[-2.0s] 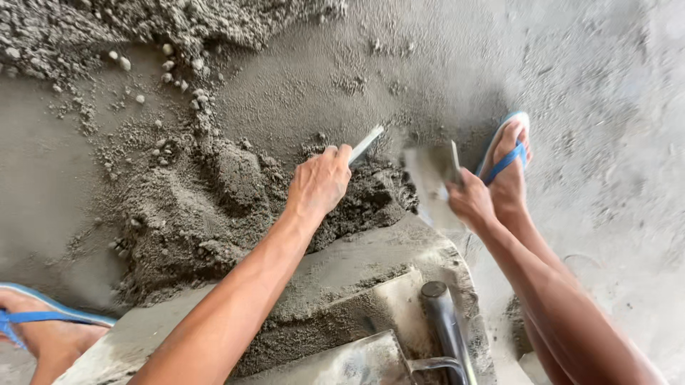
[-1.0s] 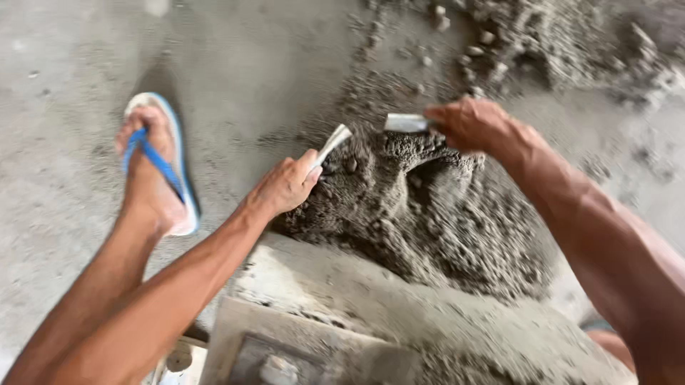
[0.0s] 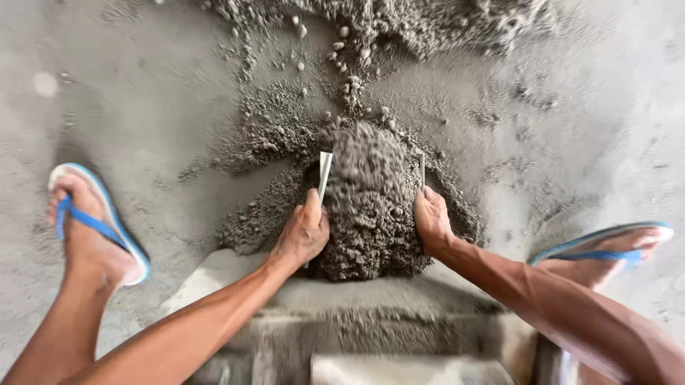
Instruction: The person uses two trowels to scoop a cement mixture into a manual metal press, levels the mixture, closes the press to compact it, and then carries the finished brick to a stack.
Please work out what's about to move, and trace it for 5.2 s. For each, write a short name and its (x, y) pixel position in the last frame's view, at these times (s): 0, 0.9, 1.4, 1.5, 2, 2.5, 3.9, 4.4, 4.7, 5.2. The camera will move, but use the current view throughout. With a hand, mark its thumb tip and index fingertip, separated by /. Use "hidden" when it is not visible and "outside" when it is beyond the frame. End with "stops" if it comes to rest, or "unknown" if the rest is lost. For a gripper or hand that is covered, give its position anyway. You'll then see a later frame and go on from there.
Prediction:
flat metal scraper plate: (322, 184) (370, 243) (411, 254) (408, 281) (340, 180) (298, 220) (332, 277) (358, 323) (392, 320) (367, 289)
flat metal scraper plate: (422, 182) (538, 267) (458, 323) (504, 362) (512, 260) (384, 248) (392, 326) (468, 345) outside (472, 332)
left hand: (328, 221)/(320, 199) outside outside outside (364, 369)/(345, 320) outside/(281, 336) outside outside outside outside
right hand: (422, 201)/(414, 210) outside outside outside outside/(592, 371) (416, 335)/(405, 300) outside outside outside outside

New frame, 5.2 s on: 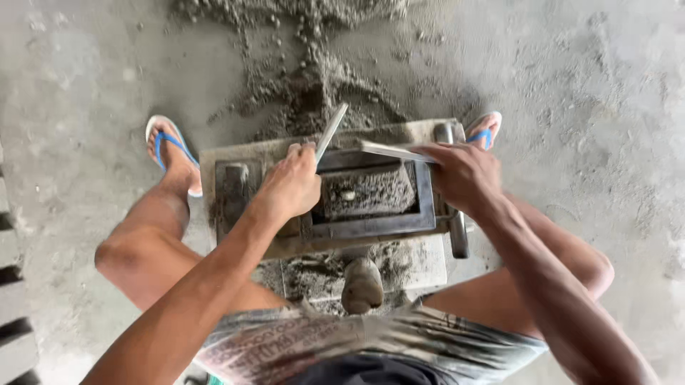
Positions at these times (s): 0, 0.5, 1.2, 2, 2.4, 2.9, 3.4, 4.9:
flat metal scraper plate: (327, 137) (268, 183) (311, 90) stops
flat metal scraper plate: (398, 153) (478, 176) (371, 98) stops
wooden tamping block with handle: hidden hidden hidden hidden (162, 317) (60, 300) (379, 176) (355, 196)
steel rod: (453, 203) (453, 203) (453, 203) (453, 203) (453, 203) (453, 203) (456, 183) (446, 211)
left hand: (319, 191)/(317, 163) (293, 229)/(275, 209) (284, 104)/(277, 117) (162, 218)/(160, 203) (204, 298)/(176, 291) (105, 274)/(89, 264) (411, 196)/(389, 161) (341, 233)/(335, 173)
right hand: (434, 183)/(413, 169) (469, 212)/(470, 206) (444, 104)/(452, 100) (229, 166)/(240, 169) (127, 301)/(125, 297) (177, 225)/(174, 224) (462, 212)/(470, 224) (420, 219)/(430, 204)

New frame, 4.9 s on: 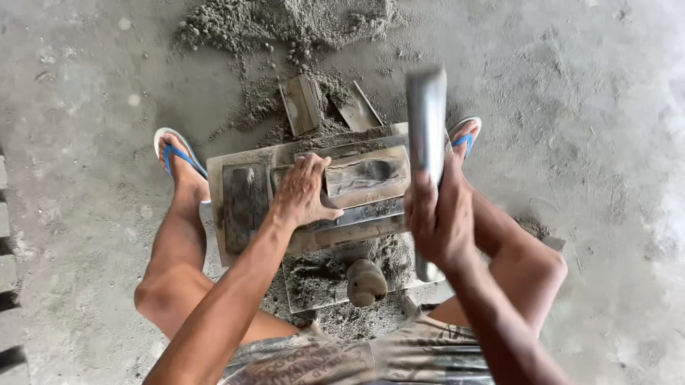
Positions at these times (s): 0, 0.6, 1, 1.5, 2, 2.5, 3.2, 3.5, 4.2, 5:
wooden tamping block with handle: (348, 180) (350, 181) (348, 182) (358, 180) (370, 169) (349, 175) (143, 356) (115, 330) hidden hidden
steel rod: (427, 171) (403, 205) (402, 184) (385, 232) (433, 170) stops
rectangular steel finishing trowel: (553, 245) (553, 245) (553, 245) (553, 245) (553, 245) (553, 245) (553, 245) (553, 245) (553, 245) (561, 258)
left hand: (336, 222)/(327, 167) (335, 220)/(326, 168) (335, 224)/(325, 167) (335, 226)/(324, 169) (381, 201)/(371, 165) (360, 190)/(351, 160) (197, 333)/(169, 326) (173, 242)/(146, 230) (356, 217)/(338, 184) (607, 234)/(585, 227)
right hand: (406, 181)/(413, 163) (390, 178)/(384, 201) (393, 184)/(390, 198) (379, 209)/(375, 232) (445, 176)/(443, 188) (393, 178)/(370, 154) (177, 323)/(149, 318) (170, 258)/(151, 236) (353, 161)/(361, 133) (565, 266)/(578, 270)

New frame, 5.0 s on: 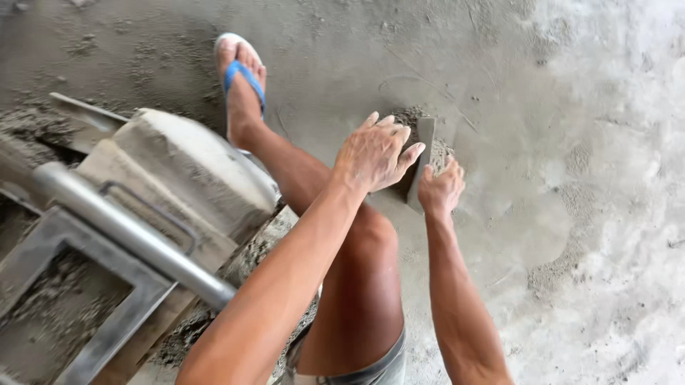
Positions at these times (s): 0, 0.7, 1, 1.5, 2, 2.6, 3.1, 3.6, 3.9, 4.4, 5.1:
rectangular steel finishing trowel: (425, 163) (36, 25) outside (53, 214) outside (50, 283) (43, 374) (90, 261) (10, 305) (10, 347) (118, 275)
left hand: (418, 152)/(398, 148) outside outside outside outside outside outside (34, 345)/outside (11, 369)/outside outside (89, 330)/(19, 304)
right hand: (431, 172)/(449, 164) (82, 24)/(80, 6) outside (60, 211)/(69, 218) outside (48, 279)/(37, 257) outside/(53, 364) (79, 270)/(106, 239) (4, 310)/(6, 277) outside/(28, 334) (109, 274)/(151, 250)

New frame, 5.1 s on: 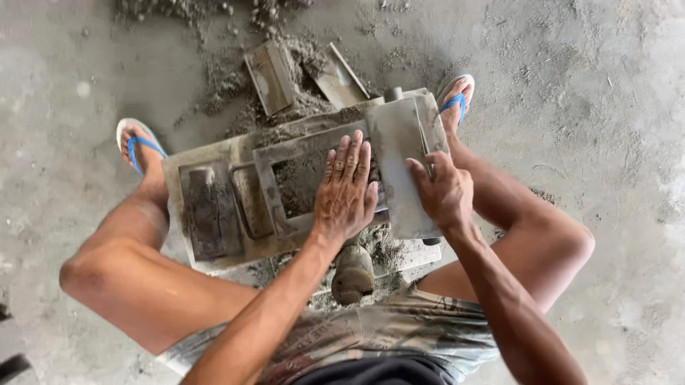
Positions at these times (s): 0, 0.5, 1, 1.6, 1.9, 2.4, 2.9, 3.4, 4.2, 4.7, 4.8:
rectangular steel finishing trowel: (406, 169) (487, 159) (463, 145) (455, 177) (608, 248) (325, 195) (254, 178) (139, 241) (287, 139) (312, 123) (331, 148)
left hand: (373, 189)/(368, 149) (374, 183)/(367, 145) (427, 124)/(431, 90) (452, 130)/(455, 100) (425, 173)/(439, 143) (235, 178)/(222, 143) (142, 202)/(135, 161) (105, 208)/(92, 168) (206, 182)/(203, 146) stops
right hand: (411, 165)/(429, 167) (486, 160)/(490, 170) (448, 161)/(462, 165) (433, 189)/(436, 193) (553, 251)/(562, 254) (348, 211)/(360, 199) (303, 180)/(314, 165) (222, 216)/(240, 182) (331, 140)/(339, 94) (345, 138)/(354, 133) (352, 167)/(375, 170)

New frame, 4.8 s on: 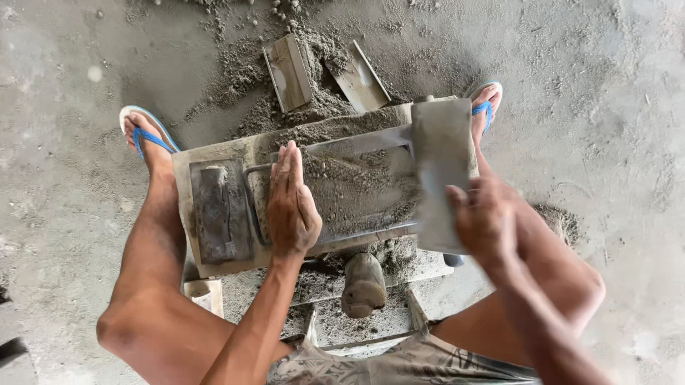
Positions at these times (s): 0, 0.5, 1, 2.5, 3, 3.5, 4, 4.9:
steel rod: (453, 257) (453, 257) (453, 257) (453, 257) (453, 257) (453, 257) (448, 215) (454, 220)
rectangular steel finishing trowel: (444, 176) (420, 176) (382, 163) outside (611, 291) (596, 275) stops
dark metal press lid with handle: (219, 211) (219, 211) (219, 211) (219, 211) (219, 211) (219, 211) (225, 232) (371, 223)
left hand: (302, 196)/(300, 159) (305, 193)/(302, 159) (306, 190)/(307, 156) (663, 255)/(656, 236) (648, 260)/(642, 246) (383, 240)/(387, 231) (241, 239)/(210, 251) (394, 253)/(376, 220)
right hand: (445, 192)/(468, 196) (434, 189)/(452, 170) (413, 170)/(412, 161) outside (610, 311)/(627, 291) (443, 255)/(437, 240) (443, 254)/(445, 235) (486, 238)/(475, 228)

